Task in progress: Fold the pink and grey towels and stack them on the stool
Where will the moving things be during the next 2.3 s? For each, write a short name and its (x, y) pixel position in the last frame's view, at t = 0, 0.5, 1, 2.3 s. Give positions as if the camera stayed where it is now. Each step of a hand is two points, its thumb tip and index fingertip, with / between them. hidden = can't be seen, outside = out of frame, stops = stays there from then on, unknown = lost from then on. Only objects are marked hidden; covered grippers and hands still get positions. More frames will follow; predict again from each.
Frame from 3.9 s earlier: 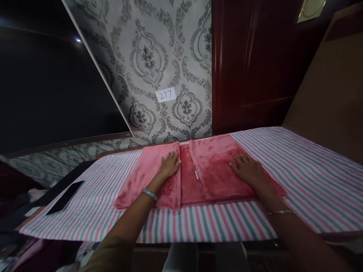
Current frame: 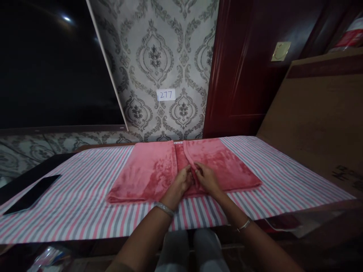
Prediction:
right hand: (196, 170)/(192, 163) (198, 173)/(193, 165) (200, 159)/(198, 152) unknown

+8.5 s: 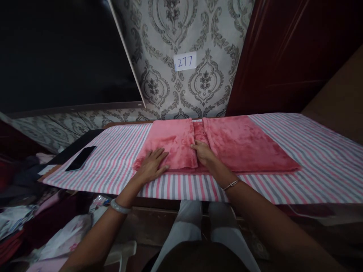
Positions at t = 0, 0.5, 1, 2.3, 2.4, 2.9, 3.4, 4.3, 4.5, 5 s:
left hand: (168, 166)/(168, 153) (159, 162)/(159, 152) (160, 162)/(160, 151) unknown
right hand: (188, 147)/(187, 142) (193, 151)/(190, 148) (191, 150)/(192, 152) (188, 159)/(188, 156) stops

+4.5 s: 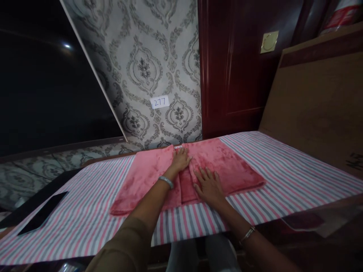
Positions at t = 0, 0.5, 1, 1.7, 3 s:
right hand: (195, 183)/(194, 171) (193, 184)/(193, 170) (194, 183)/(193, 170) (196, 183)/(192, 172) (166, 204)/(170, 184)

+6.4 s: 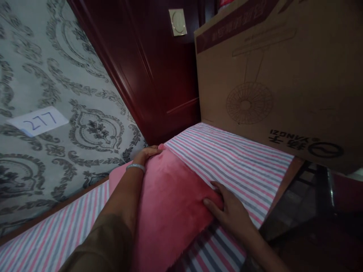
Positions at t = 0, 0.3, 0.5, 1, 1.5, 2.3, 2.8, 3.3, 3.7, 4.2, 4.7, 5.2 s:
pink plush towel: (167, 200) (167, 200) (157, 203) outside outside outside outside outside outside outside outside outside
left hand: (164, 152)/(163, 151) (167, 151)/(163, 150) (144, 137)/(142, 137) unknown
right hand: (205, 198)/(210, 183) (204, 199)/(206, 182) (206, 204)/(199, 190) (143, 250)/(144, 202) (45, 184)/(5, 164) outside outside outside outside outside/(173, 269) outside/(80, 269) outside/(103, 238)

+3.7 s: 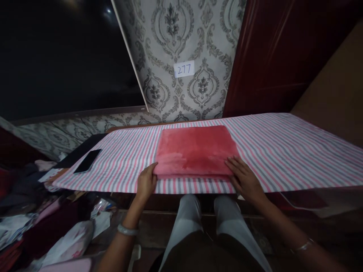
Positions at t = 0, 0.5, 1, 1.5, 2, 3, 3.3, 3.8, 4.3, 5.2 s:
left hand: (152, 175)/(156, 164) (160, 161)/(156, 162) (171, 146)/(165, 137) (185, 148)/(181, 138) (186, 149)/(180, 139) (176, 141)/(176, 137) (195, 139)/(195, 131) (185, 141)/(181, 134) (171, 148)/(166, 142) (170, 167)/(169, 157)
right hand: (232, 173)/(224, 161) (237, 162)/(238, 163) (208, 145)/(209, 131) (197, 147)/(199, 136) (208, 147)/(209, 138) (205, 125)/(201, 122) (198, 131)/(195, 128) stops

